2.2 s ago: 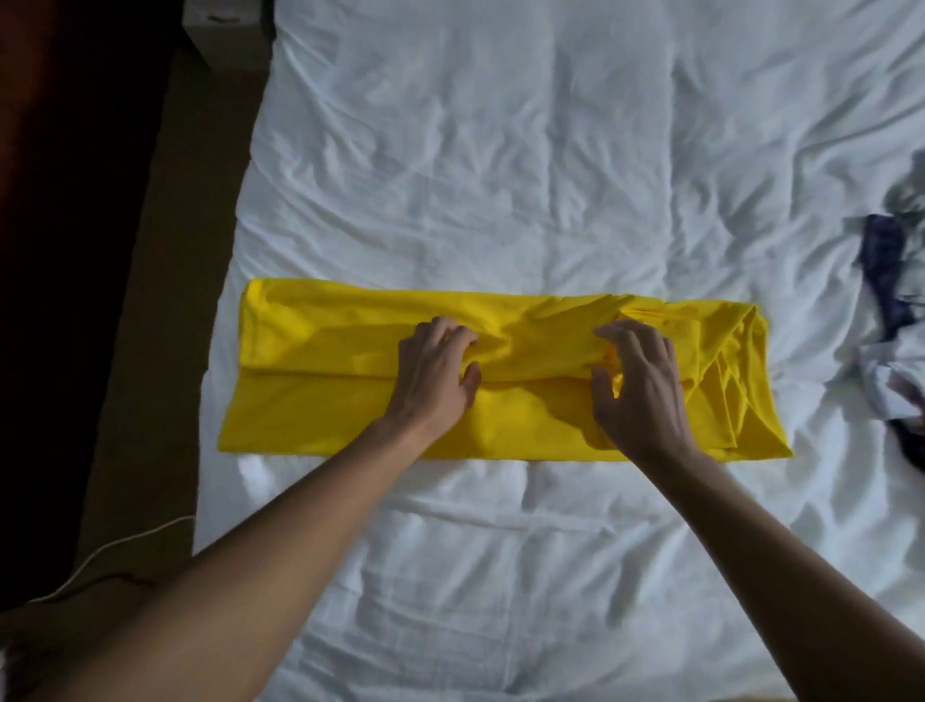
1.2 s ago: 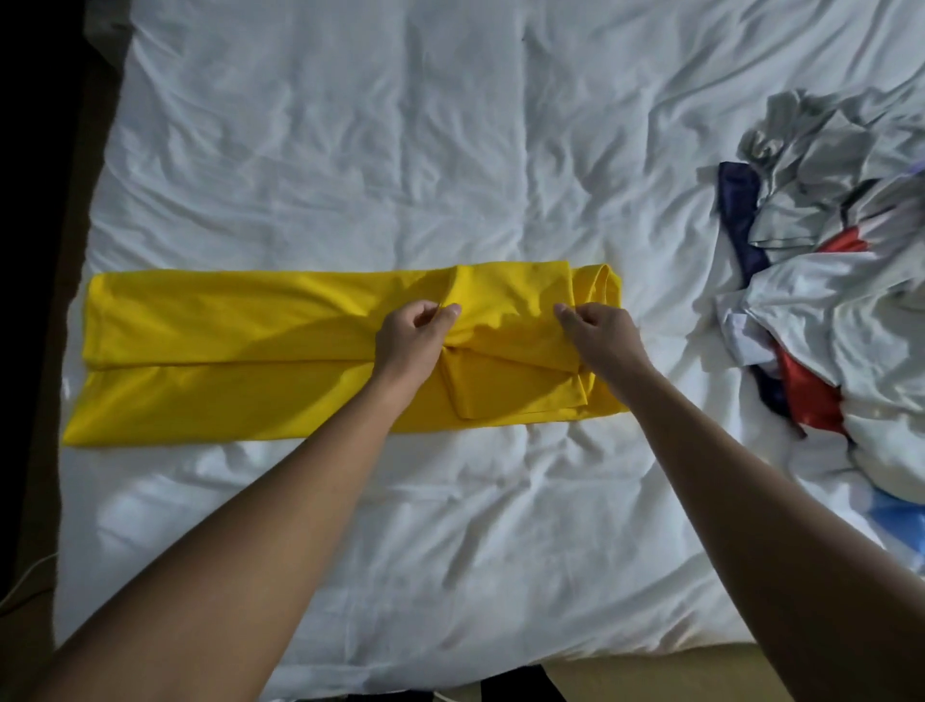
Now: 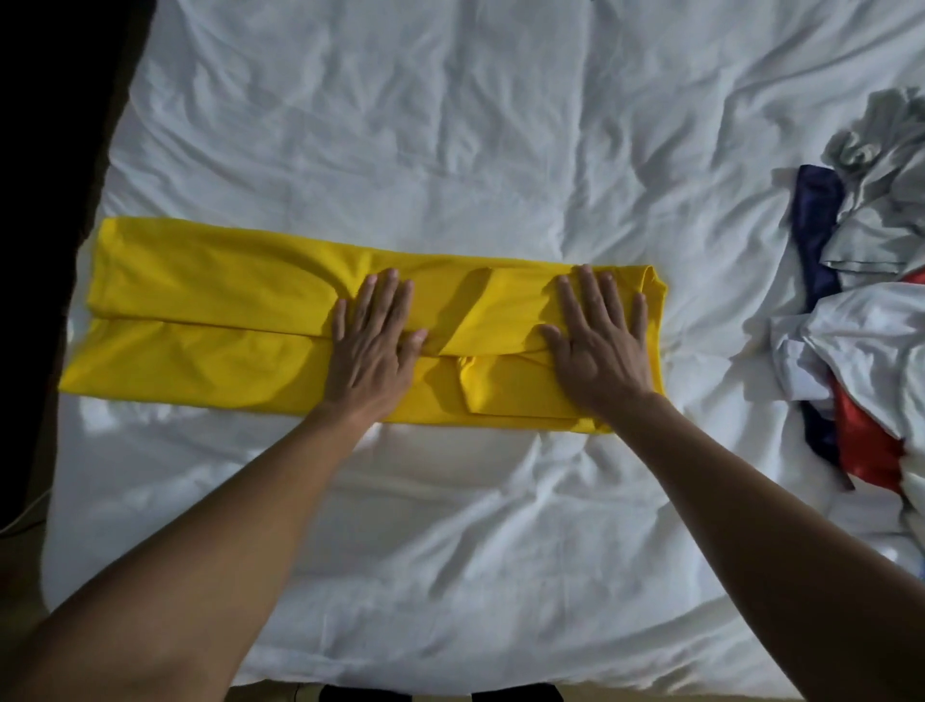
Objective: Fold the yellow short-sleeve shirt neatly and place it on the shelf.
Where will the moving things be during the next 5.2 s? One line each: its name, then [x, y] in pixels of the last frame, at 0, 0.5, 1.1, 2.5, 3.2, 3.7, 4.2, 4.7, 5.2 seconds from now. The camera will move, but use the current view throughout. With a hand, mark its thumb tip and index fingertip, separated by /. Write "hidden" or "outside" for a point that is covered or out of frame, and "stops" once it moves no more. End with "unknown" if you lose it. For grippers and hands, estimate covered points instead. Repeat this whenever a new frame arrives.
yellow short-sleeve shirt: [379, 330] [388, 337] [265, 330] [441, 334] [455, 334] [464, 337] [471, 338] stops
left hand: [419, 334]/[405, 288] [198, 329]/[173, 289] [107, 365]/[103, 381] [414, 427]/[436, 414] [489, 411]/[474, 354] [600, 467]/[610, 420] [616, 456]/[627, 450] [549, 430]/[552, 441] [538, 427]/[539, 439]
right hand: [549, 324]/[569, 278] [299, 310]/[310, 262] [92, 237]/[141, 247] [450, 255]/[454, 230] [481, 291]/[462, 272] [615, 289]/[634, 268] [647, 251]/[656, 276] [630, 251]/[641, 260] [618, 270]/[630, 267]

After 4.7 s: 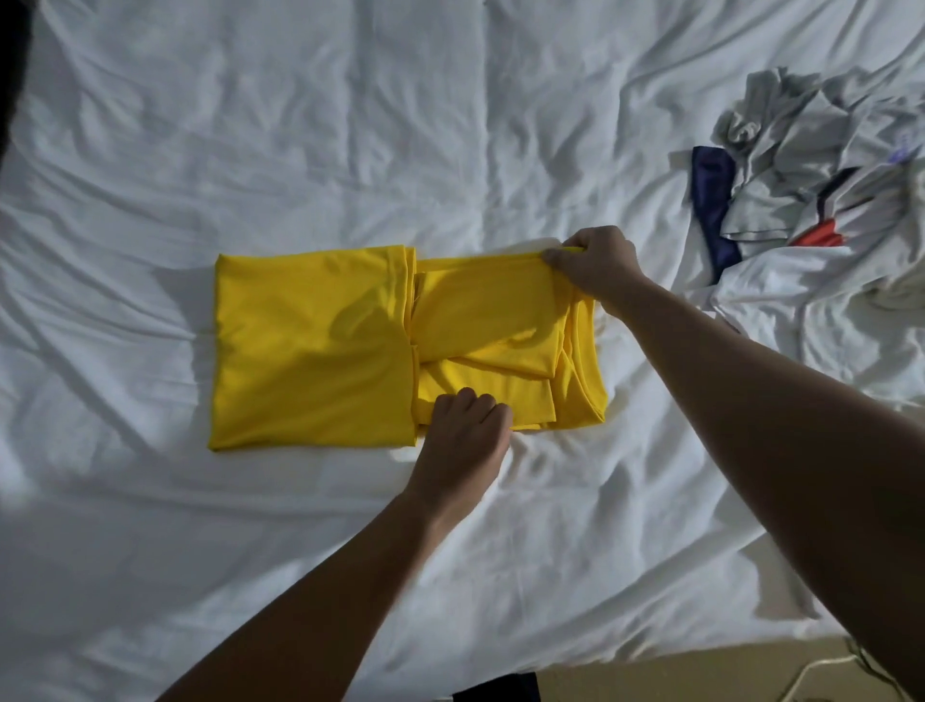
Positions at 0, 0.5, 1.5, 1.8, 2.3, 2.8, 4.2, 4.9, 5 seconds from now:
yellow short-sleeve shirt: [405, 344] [405, 346] [350, 340] [303, 355] [296, 357] [301, 355] [342, 384] [327, 374] [333, 376]
left hand: [490, 426]/[492, 437] [478, 425]/[479, 437] [442, 398]/[431, 391] [249, 425]/[255, 431] [207, 419]/[205, 439] [242, 440]/[255, 460] [230, 376]/[223, 389] [286, 417]/[278, 428] [316, 436]/[306, 436]
right hand: [546, 244]/[559, 250] [538, 263]/[550, 258] [456, 201]/[463, 192] [275, 232]/[270, 225] [256, 276]/[260, 251] [308, 258]/[347, 232] [371, 301]/[403, 307] [393, 331]/[419, 335] [404, 349]/[421, 353]

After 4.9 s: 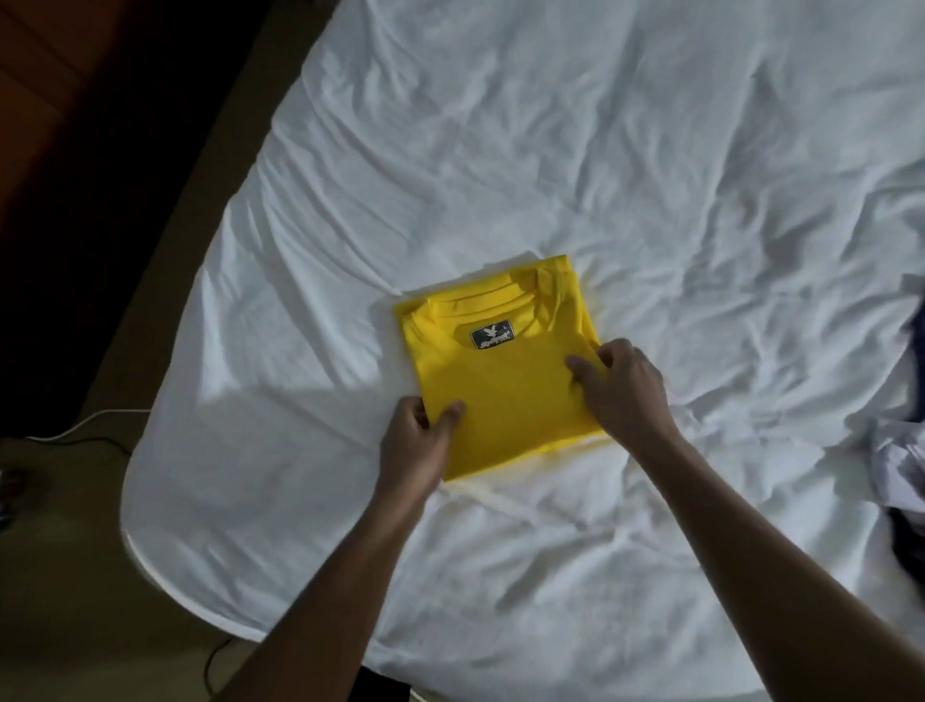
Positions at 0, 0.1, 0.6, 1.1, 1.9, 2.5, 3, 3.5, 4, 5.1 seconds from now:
yellow short-sleeve shirt: [503, 369] [507, 373] [498, 394] [492, 393] [496, 386] [493, 385] [490, 383] [493, 386] [345, 418] hidden
left hand: [460, 395]/[443, 401] [480, 422]/[465, 418] [427, 426]/[399, 416] [407, 361]/[397, 375] [416, 323]/[397, 336] [414, 392]/[397, 416] [430, 407]/[407, 352] [423, 407]/[418, 352] [170, 449]/[60, 301] unknown
right hand: [575, 353]/[595, 364] [580, 373]/[590, 381] [597, 411]/[590, 438] [571, 356]/[569, 381] [579, 301]/[572, 325] [589, 378]/[585, 385] [552, 389]/[556, 360] [568, 388]/[566, 354] [544, 349]/[527, 234] unknown

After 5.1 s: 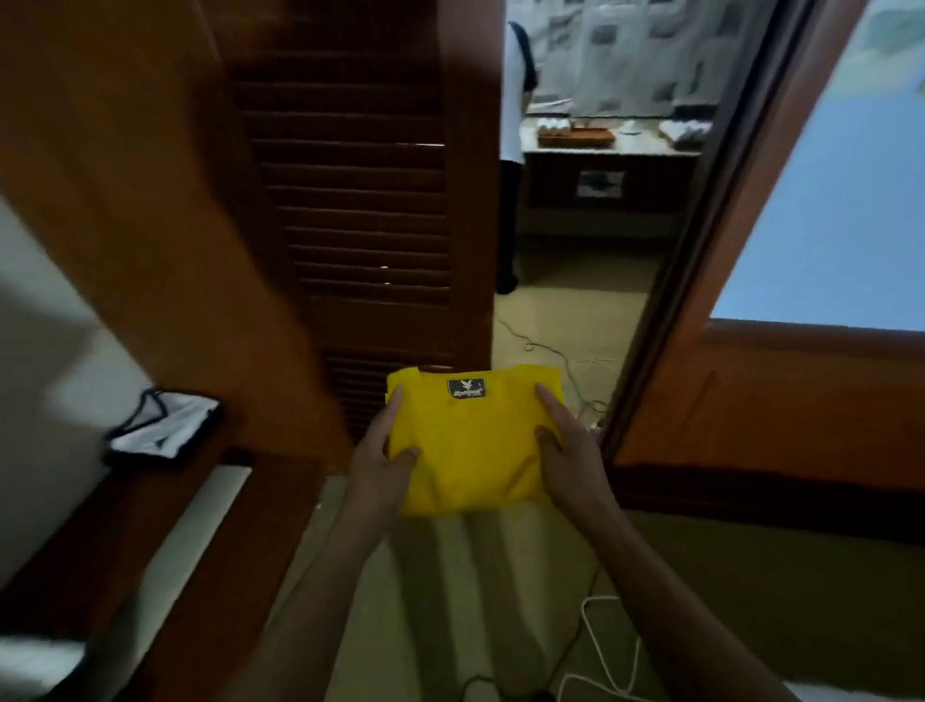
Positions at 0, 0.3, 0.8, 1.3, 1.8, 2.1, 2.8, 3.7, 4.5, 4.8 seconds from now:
yellow short-sleeve shirt: [474, 440] [328, 398] [217, 369] [144, 387] [133, 389] [142, 410] [156, 415] [153, 424] [151, 415] [148, 408]
left hand: [413, 447]/[398, 387] [279, 424]/[247, 373] [180, 402]/[132, 374] [119, 423]/[80, 403] [118, 417]/[89, 409] [127, 436]/[98, 429] [153, 445]/[154, 452] [117, 452]/[116, 450] [157, 449]/[153, 455] [139, 451]/[144, 449]
right hand: [540, 427]/[542, 381] [385, 377]/[378, 340] [258, 344]/[236, 320] [188, 371]/[167, 360] [173, 375]/[151, 367] [174, 392]/[154, 386] [195, 399]/[209, 403] [153, 402]/[153, 398] [177, 419]/[173, 415] [177, 414]/[174, 406]

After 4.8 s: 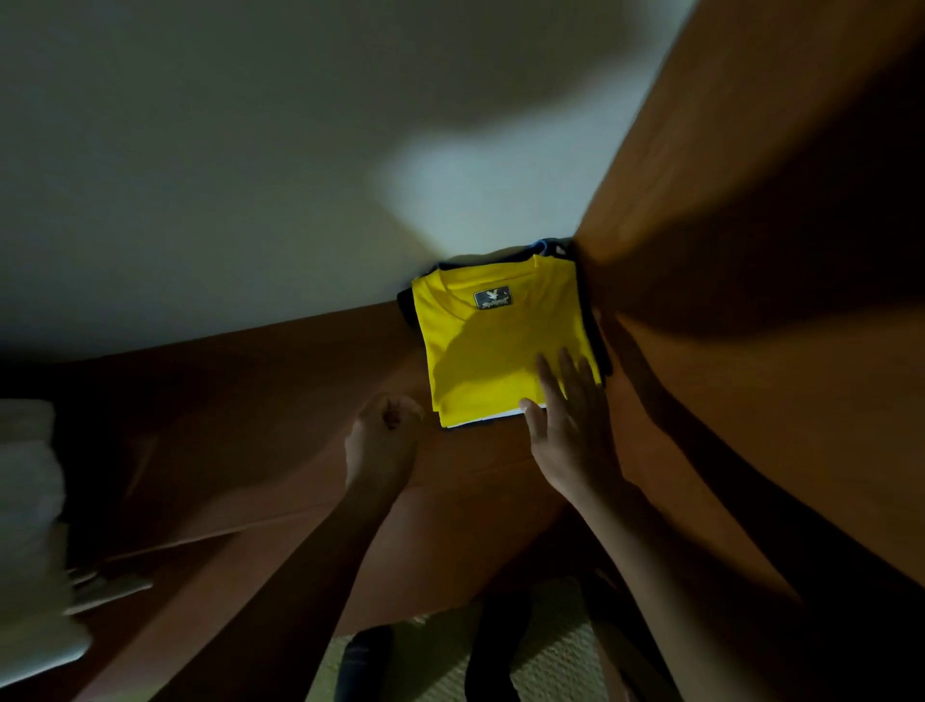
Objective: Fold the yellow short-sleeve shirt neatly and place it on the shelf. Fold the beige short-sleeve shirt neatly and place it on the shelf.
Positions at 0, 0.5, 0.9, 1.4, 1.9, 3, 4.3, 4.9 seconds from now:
yellow short-sleeve shirt: [503, 340] [493, 360] [493, 360] hidden hidden hidden hidden hidden
left hand: [411, 407]/[416, 420] [367, 497]/[365, 502] unknown
right hand: [524, 400]/[540, 361] [622, 694]/[634, 609] unknown

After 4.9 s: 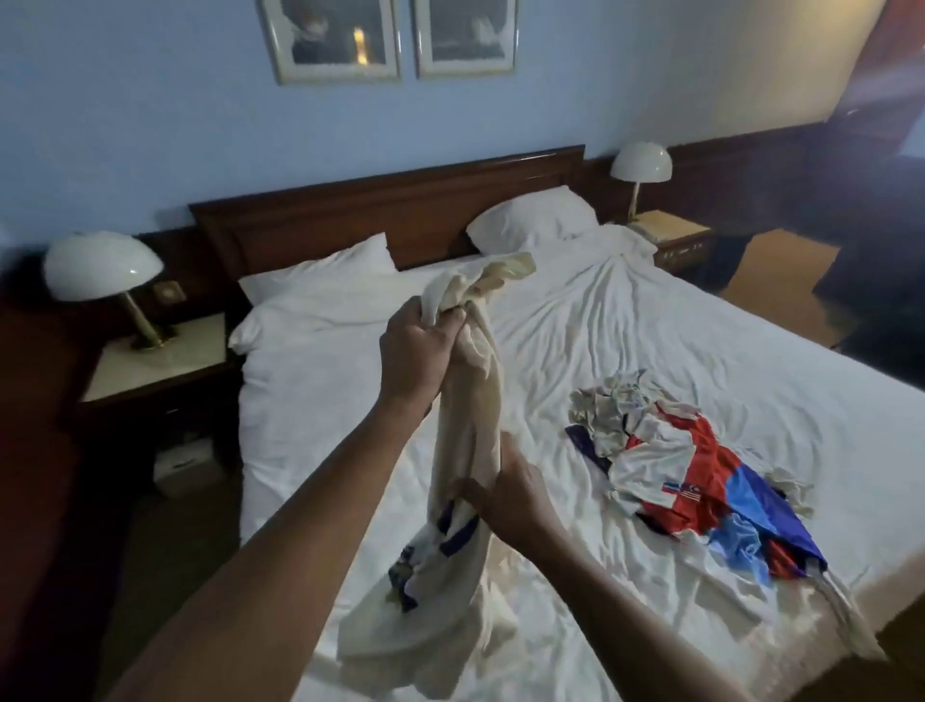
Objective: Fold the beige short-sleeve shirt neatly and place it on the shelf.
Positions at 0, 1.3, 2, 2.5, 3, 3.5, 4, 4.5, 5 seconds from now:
beige short-sleeve shirt: [465, 456] [376, 445] [366, 413] [470, 430] [409, 416] [435, 409] [441, 412] [387, 414] [386, 469]
left hand: [459, 304]/[445, 313] [338, 252]/[353, 254] [249, 289]/[251, 293] [458, 349]/[431, 336] [406, 324]/[388, 359] [423, 342]/[399, 353] [395, 285]/[402, 292] [341, 234]/[348, 256] [291, 376]/[287, 377]
right hand: [458, 481]/[481, 450] [481, 385]/[481, 385] [456, 371]/[467, 380] [431, 330]/[431, 330] [488, 324]/[508, 334] [426, 297]/[426, 296] [432, 284]/[442, 297] [442, 322]/[423, 319] [447, 316]/[460, 323]

